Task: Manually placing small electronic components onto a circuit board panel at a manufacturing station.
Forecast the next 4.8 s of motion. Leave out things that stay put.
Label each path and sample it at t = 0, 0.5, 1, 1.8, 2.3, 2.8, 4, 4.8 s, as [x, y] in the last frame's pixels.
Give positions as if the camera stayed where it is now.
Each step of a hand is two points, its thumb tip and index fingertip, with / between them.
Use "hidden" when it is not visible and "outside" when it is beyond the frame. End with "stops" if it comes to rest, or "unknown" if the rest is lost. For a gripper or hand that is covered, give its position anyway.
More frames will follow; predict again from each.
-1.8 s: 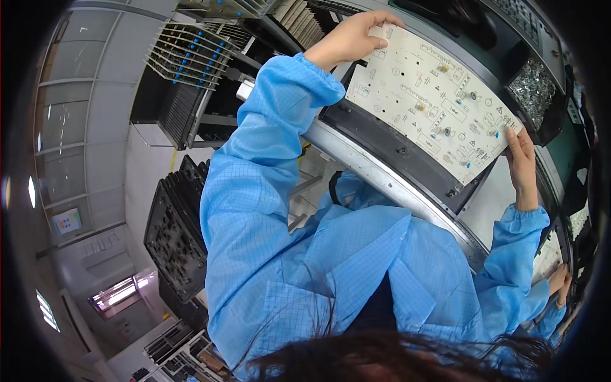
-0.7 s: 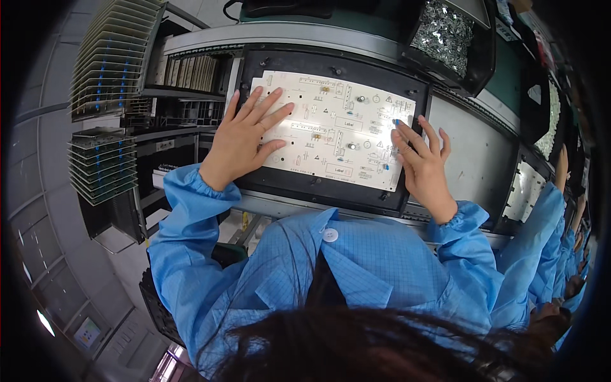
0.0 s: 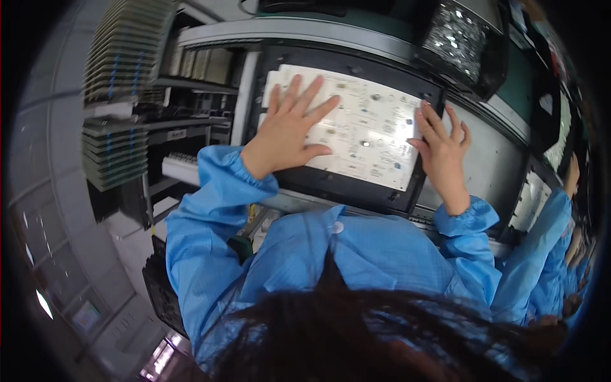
left hand: [328, 152]/[339, 102] [293, 57]/[291, 52] [283, 64]/[291, 59] [283, 81]/[288, 77] [266, 137]/[268, 121] [277, 131]/[283, 124] [274, 146]/[281, 133] [261, 142]/[260, 127]
right hand: [417, 141]/[420, 114] [430, 100]/[436, 100] [362, 75]/[364, 67] [446, 138]/[447, 133] [440, 157]/[443, 142] [434, 181]/[436, 173] [349, 167]/[349, 158] [439, 47]/[439, 44]

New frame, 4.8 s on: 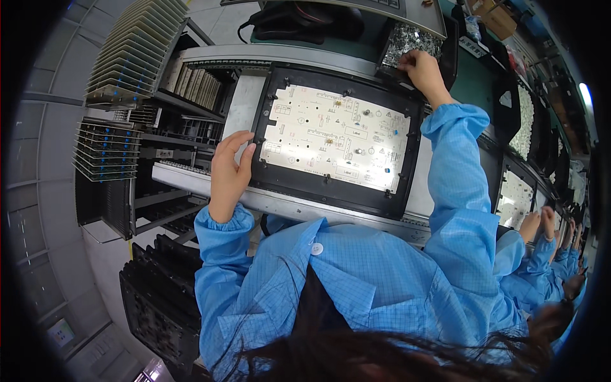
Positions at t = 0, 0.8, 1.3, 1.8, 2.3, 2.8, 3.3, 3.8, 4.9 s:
bunch of small metal components: [402, 64] [373, 139] [374, 153] stops
left hand: [249, 147]/[249, 134] [250, 150]/[247, 141] [320, 136]/[323, 125] [358, 133]/[360, 129] [377, 112]/[375, 107] [377, 112]/[374, 111] [368, 140]/[368, 132] [361, 141]/[364, 139] [378, 112]/[377, 107]
right hand: [402, 64]/[402, 62] [379, 135]/[374, 132] [386, 145]/[383, 143] [407, 151]/[401, 149] [426, 146]/[420, 144] [427, 146]/[420, 144] [425, 141]/[422, 139] [394, 117]/[402, 104] [387, 147]/[390, 144]

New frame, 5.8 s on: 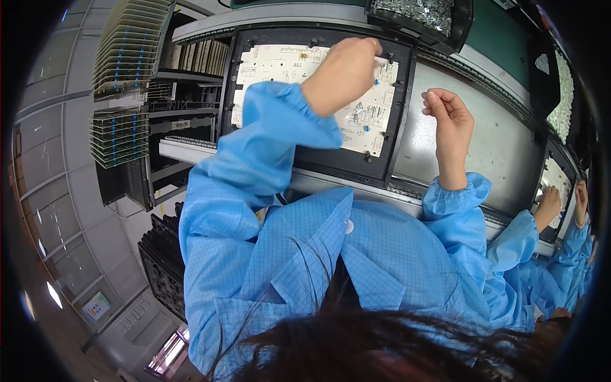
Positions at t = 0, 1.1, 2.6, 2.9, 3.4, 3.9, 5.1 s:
left hand: [375, 63]/[376, 54] [315, 81]/[317, 80] [361, 102]/[362, 89] [348, 102]/[347, 95] [336, 89]/[337, 85] [311, 98]/[313, 92] [379, 113]/[383, 110]
right hand: [430, 94]/[427, 88] [396, 68]/[399, 60] [406, 108]/[405, 106] [393, 110]/[393, 106] [394, 111]/[395, 106] [396, 104]/[395, 101] [434, 109]/[432, 105]

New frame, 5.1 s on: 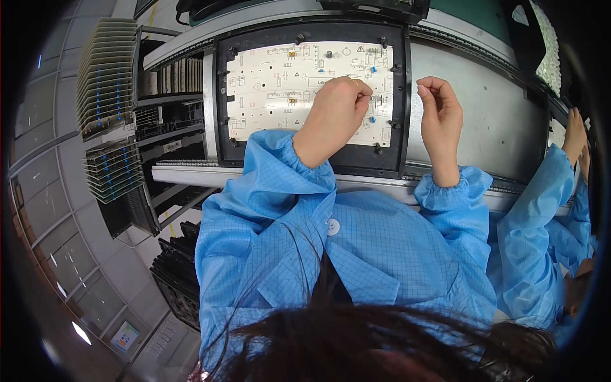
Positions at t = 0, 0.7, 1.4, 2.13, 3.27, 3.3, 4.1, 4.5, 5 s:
white circuit board panel: [309, 94] [309, 94] [313, 95] [397, 74] [503, 141] stops
black carrier tray: [310, 97] [310, 97] [311, 99] [359, 92] [488, 186] stops
black carrier tray: [174, 291] [174, 291] [174, 291] [174, 291] [177, 313] [178, 309] [141, 205] [261, 109] [261, 112]
left hand: [364, 100]/[368, 97] [354, 98]/[361, 81] [214, 132]/[218, 117] [291, 124]/[296, 90] [179, 343]/[189, 340] [176, 338]/[187, 338] [100, 236]/[108, 222] [192, 118]/[206, 121] [128, 149]/[113, 163]
right hand: [421, 86]/[419, 82] [395, 97]/[393, 92] [399, 107]/[395, 89] [253, 117]/[248, 89] [182, 292]/[159, 276] [176, 284]/[152, 258] [216, 148]/[209, 123] [364, 96]/[369, 71] [401, 72]/[422, 49]

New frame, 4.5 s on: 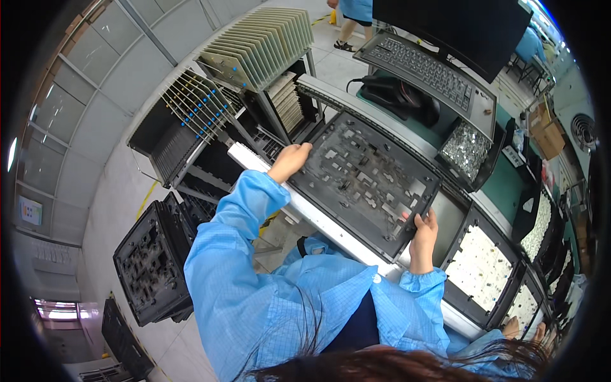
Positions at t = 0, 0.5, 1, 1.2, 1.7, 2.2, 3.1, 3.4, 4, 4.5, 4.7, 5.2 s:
black carrier tray: [366, 181] [377, 187] stops
white circuit board panel: [183, 117] [183, 117] [170, 113] [171, 123] [191, 104] [402, 150] [377, 186] [388, 191] stops
left hand: [309, 145]/[307, 156] [247, 111]/[226, 104] [195, 120]/[176, 110] [190, 131]/[165, 119] [271, 173]/[236, 147] [363, 109]/[365, 79] [344, 153]/[357, 132] [353, 156]/[366, 140] [362, 133]/[368, 131] [348, 139]/[354, 130] [351, 139]/[350, 129] [350, 141]/[357, 136]
right hand: [417, 215]/[425, 204] [443, 213]/[458, 206] [438, 186]/[451, 166] [414, 171]/[424, 150] [233, 217]/[235, 134] [463, 167]/[450, 157] [434, 195]/[439, 184] [444, 201]/[448, 190] [441, 185]/[448, 187] [410, 162]/[407, 157] [436, 169]/[436, 151] [426, 239]/[434, 234]

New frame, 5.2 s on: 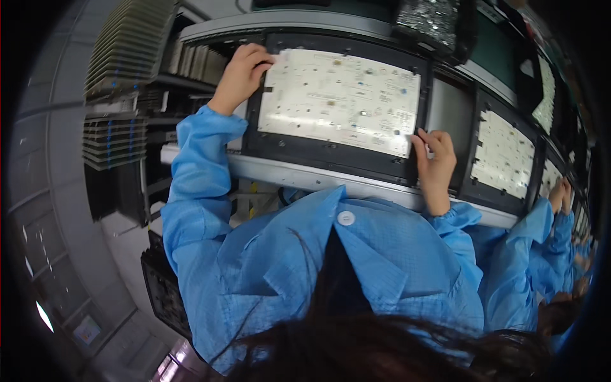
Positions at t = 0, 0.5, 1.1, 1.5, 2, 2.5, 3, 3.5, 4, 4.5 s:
bunch of small metal components: hidden hidden hidden hidden hidden hidden hidden [421, 16] [416, 14] [388, 96]
left hand: [267, 66]/[272, 57] [256, 135]/[262, 124] [258, 120]/[264, 114] [276, 109]/[277, 100] [327, 148]/[333, 142] [332, 143]/[340, 137] [300, 148]/[318, 135] [502, 340]/[528, 279] [460, 321]/[452, 271] [420, 319]/[418, 286]
right hand: [415, 139]/[422, 130] [420, 135]/[425, 132] [411, 156]/[412, 143] [414, 149]/[415, 141] [430, 88]/[434, 89] [430, 82]/[428, 76] [404, 25]/[408, 17] [422, 15]/[420, 11] [414, 13]/[411, 9] [393, 88]/[389, 85]

